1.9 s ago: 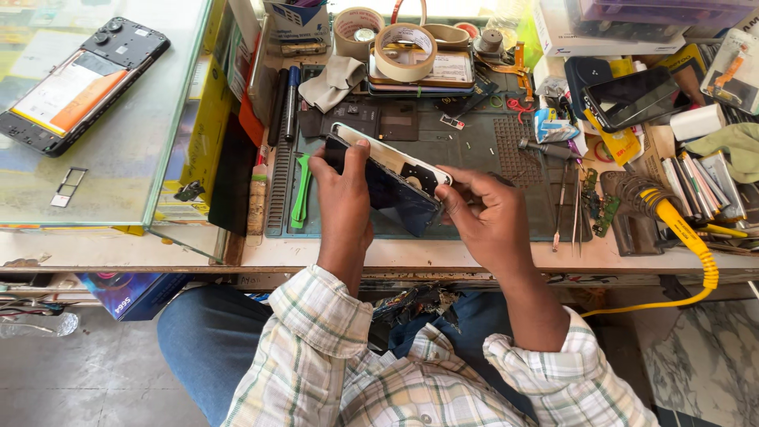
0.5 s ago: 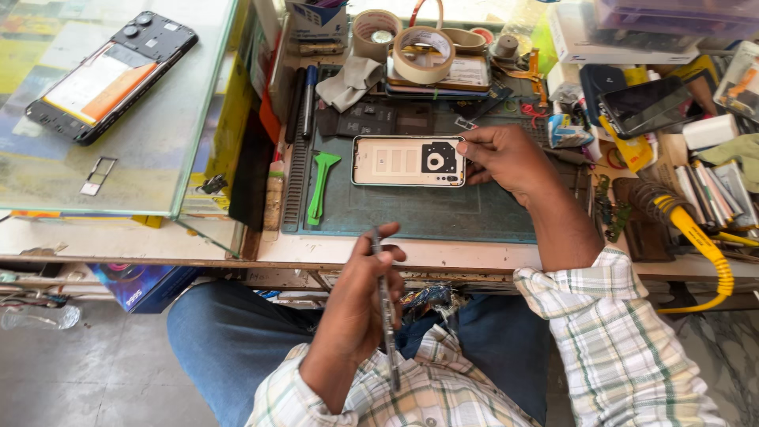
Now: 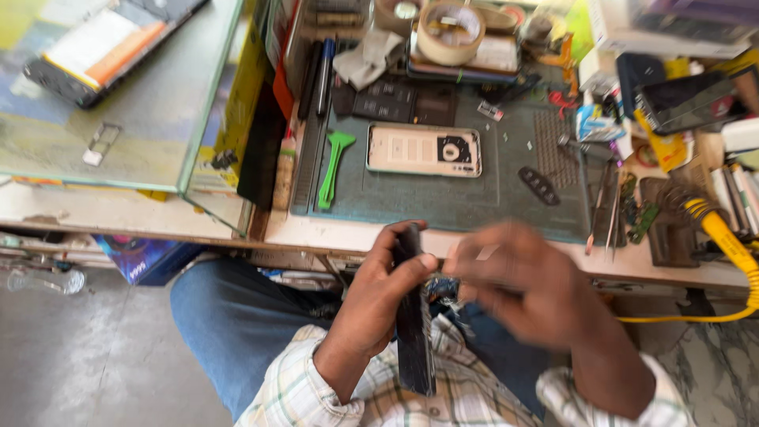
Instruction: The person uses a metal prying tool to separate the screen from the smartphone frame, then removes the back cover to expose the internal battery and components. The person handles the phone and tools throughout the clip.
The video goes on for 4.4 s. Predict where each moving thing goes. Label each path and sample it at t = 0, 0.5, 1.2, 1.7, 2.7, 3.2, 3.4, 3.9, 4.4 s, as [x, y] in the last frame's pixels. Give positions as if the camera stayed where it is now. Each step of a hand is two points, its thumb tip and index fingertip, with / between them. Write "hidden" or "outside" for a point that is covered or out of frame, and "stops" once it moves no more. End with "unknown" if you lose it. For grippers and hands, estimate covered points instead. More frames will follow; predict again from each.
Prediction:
black smartphone body: [414, 311] [428, 365] [446, 296] [436, 294] [453, 285] stops
left hand: [425, 259]/[423, 228] [455, 296]/[480, 290] [400, 321]/[418, 241] [384, 280]/[415, 255] [422, 292]/[428, 290] [427, 300]/[430, 292] [430, 302]/[430, 291] [428, 302]/[431, 296] [428, 303]/[430, 299]
right hand: [461, 291]/[460, 260] [457, 363]/[443, 344] [453, 338]/[463, 321] [433, 351]/[450, 266] [448, 330]/[460, 269] stops

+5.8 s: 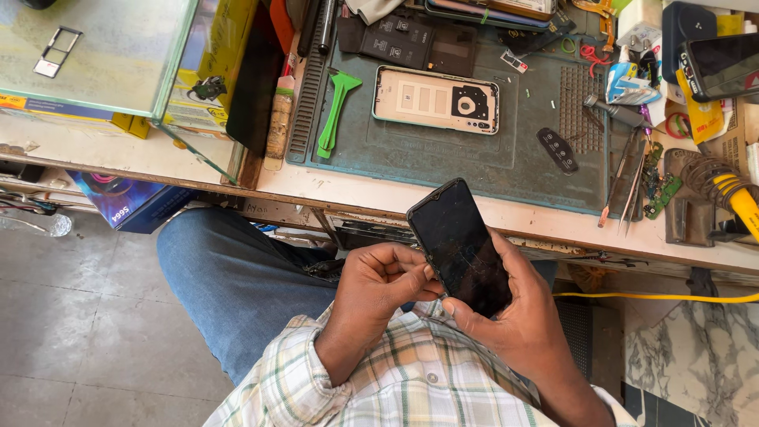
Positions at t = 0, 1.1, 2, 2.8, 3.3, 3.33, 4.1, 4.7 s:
black smartphone body: [461, 251] [457, 255] [459, 257] [456, 258] [458, 260] [457, 260] [458, 260] [449, 278]
left hand: [425, 269]/[429, 263] [423, 262]/[432, 266] [428, 269]/[432, 273] [422, 275]/[427, 280] [428, 270]/[436, 272] [427, 269]/[436, 272] [424, 276]/[429, 279] [425, 268]/[430, 277]
right hand: [450, 304]/[478, 231] [453, 306]/[462, 240] [455, 311]/[466, 241] [455, 317]/[467, 242] [459, 313]/[461, 245] [458, 313]/[462, 245] [456, 317]/[468, 242] [471, 310]/[443, 264]

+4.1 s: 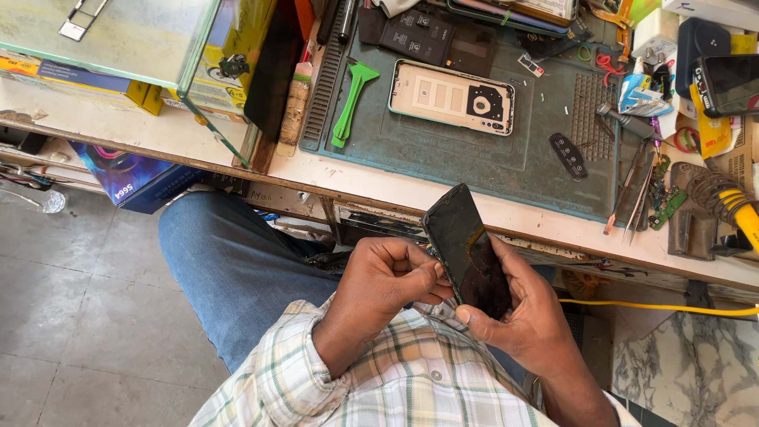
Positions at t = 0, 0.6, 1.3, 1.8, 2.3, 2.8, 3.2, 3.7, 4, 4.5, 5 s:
black smartphone body: [468, 256] [457, 274] [464, 286] [462, 288] [466, 281] [460, 291] [458, 313] [485, 227] [493, 174] [484, 168] [478, 173]
long metal prying tool: [625, 187] [625, 187] [625, 187] [625, 187] [625, 187] [625, 187] [625, 187] [625, 187] [627, 179] [640, 244] [570, 277]
left hand: [435, 269]/[440, 273] [437, 261]/[441, 271] [444, 267]/[446, 277] [442, 265]/[438, 279] [438, 268]/[431, 246] [447, 281]/[428, 211] [446, 335]/[460, 298] [454, 247]/[476, 210] [463, 196]/[490, 165] [446, 200]/[477, 161] [435, 210]/[459, 110]
right hand: [465, 311]/[479, 239] [480, 306]/[450, 261] [502, 309]/[442, 291] [506, 298]/[443, 303] [510, 295]/[445, 283] [504, 293]/[436, 305] [516, 307]/[449, 285] [626, 197]/[637, 199] [607, 197]/[624, 209] [645, 211]/[631, 218] [510, 227]/[522, 215]

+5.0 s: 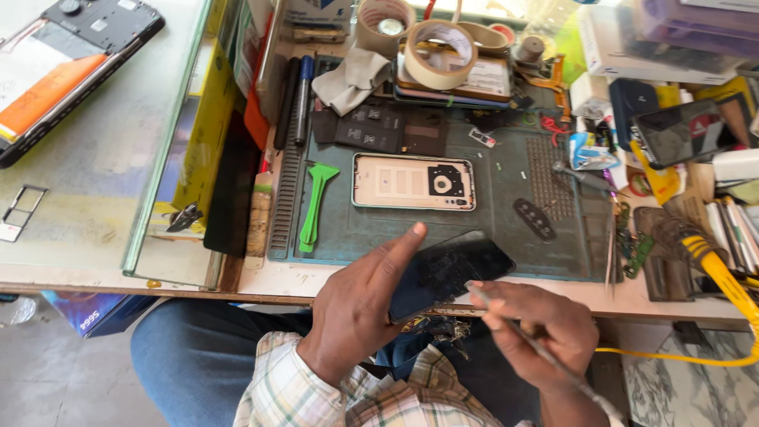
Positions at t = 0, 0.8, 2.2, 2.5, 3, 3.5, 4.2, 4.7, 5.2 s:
black smartphone body: [446, 274] [446, 269] [449, 268] [445, 267] [429, 267] [416, 272] [409, 273] stops
long metal prying tool: [555, 362] [508, 362] [515, 363] [553, 355] [540, 336] [566, 222] [529, 237] [532, 238] [528, 247]
left hand: [412, 309]/[415, 223] [421, 312]/[418, 261] [426, 309]/[418, 260] [423, 301]/[418, 259] [429, 294]/[409, 263] [422, 290]/[406, 263] stops
right hand: [488, 311]/[497, 300] [460, 327]/[464, 315] [460, 327]/[463, 311] [476, 310]/[477, 295] [462, 292]/[461, 274] [460, 271]/[454, 262] [435, 275]/[433, 263] [437, 274]/[433, 265] [434, 280]/[429, 269]

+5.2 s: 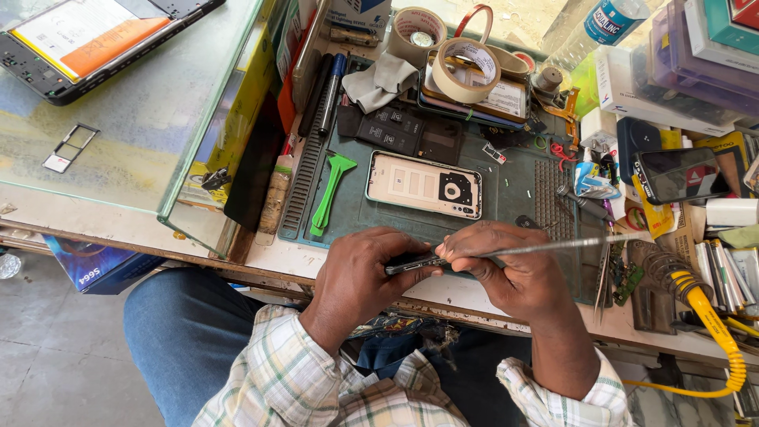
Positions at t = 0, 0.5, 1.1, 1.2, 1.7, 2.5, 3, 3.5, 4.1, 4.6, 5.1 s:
black smartphone body: [429, 259] [428, 257] [429, 259] [429, 258] [452, 253] [455, 253] [453, 249] [451, 249] [453, 249] [453, 245] [448, 244]
long metal prying tool: [548, 247] [551, 234] [547, 252] [545, 252] [638, 277] [611, 281] [596, 283] stops
left hand: [437, 276]/[424, 253] [437, 275]/[423, 252] [437, 276]/[423, 253] [436, 276]/[423, 254] [442, 272]/[430, 248] [442, 271]/[433, 248] [440, 269]/[428, 246] [441, 272]/[429, 245] [446, 275]/[432, 243] [442, 258]/[433, 240] [435, 259]/[428, 241]
right hand: [457, 266]/[453, 257] [459, 258]/[454, 251] [456, 266]/[454, 256] [455, 267]/[451, 258] [608, 290]/[607, 273] [593, 248]/[593, 235] [556, 231]/[560, 224] [553, 227]/[565, 219] [465, 279]/[451, 241] [466, 271]/[463, 243] [458, 265]/[466, 255]

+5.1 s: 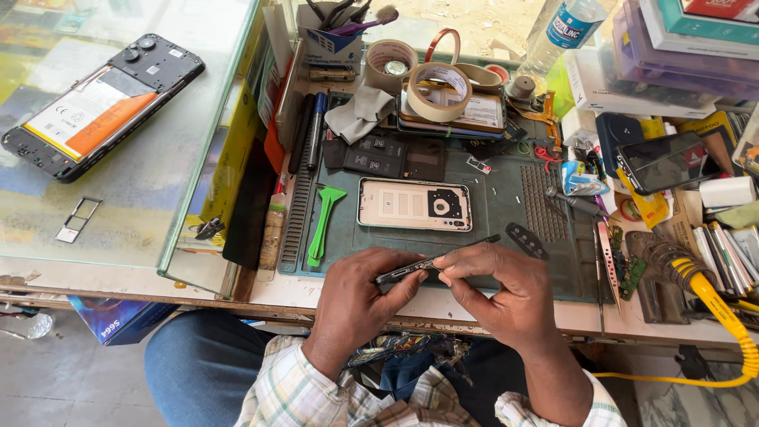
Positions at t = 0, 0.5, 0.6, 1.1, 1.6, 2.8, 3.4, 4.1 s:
right hand: [448, 278]/[452, 269] [440, 282]/[443, 277] [439, 283]/[444, 278] [427, 292]/[443, 289] [425, 292]/[438, 291] [425, 288]/[438, 285] [421, 286]/[434, 284] [427, 285]/[438, 283]

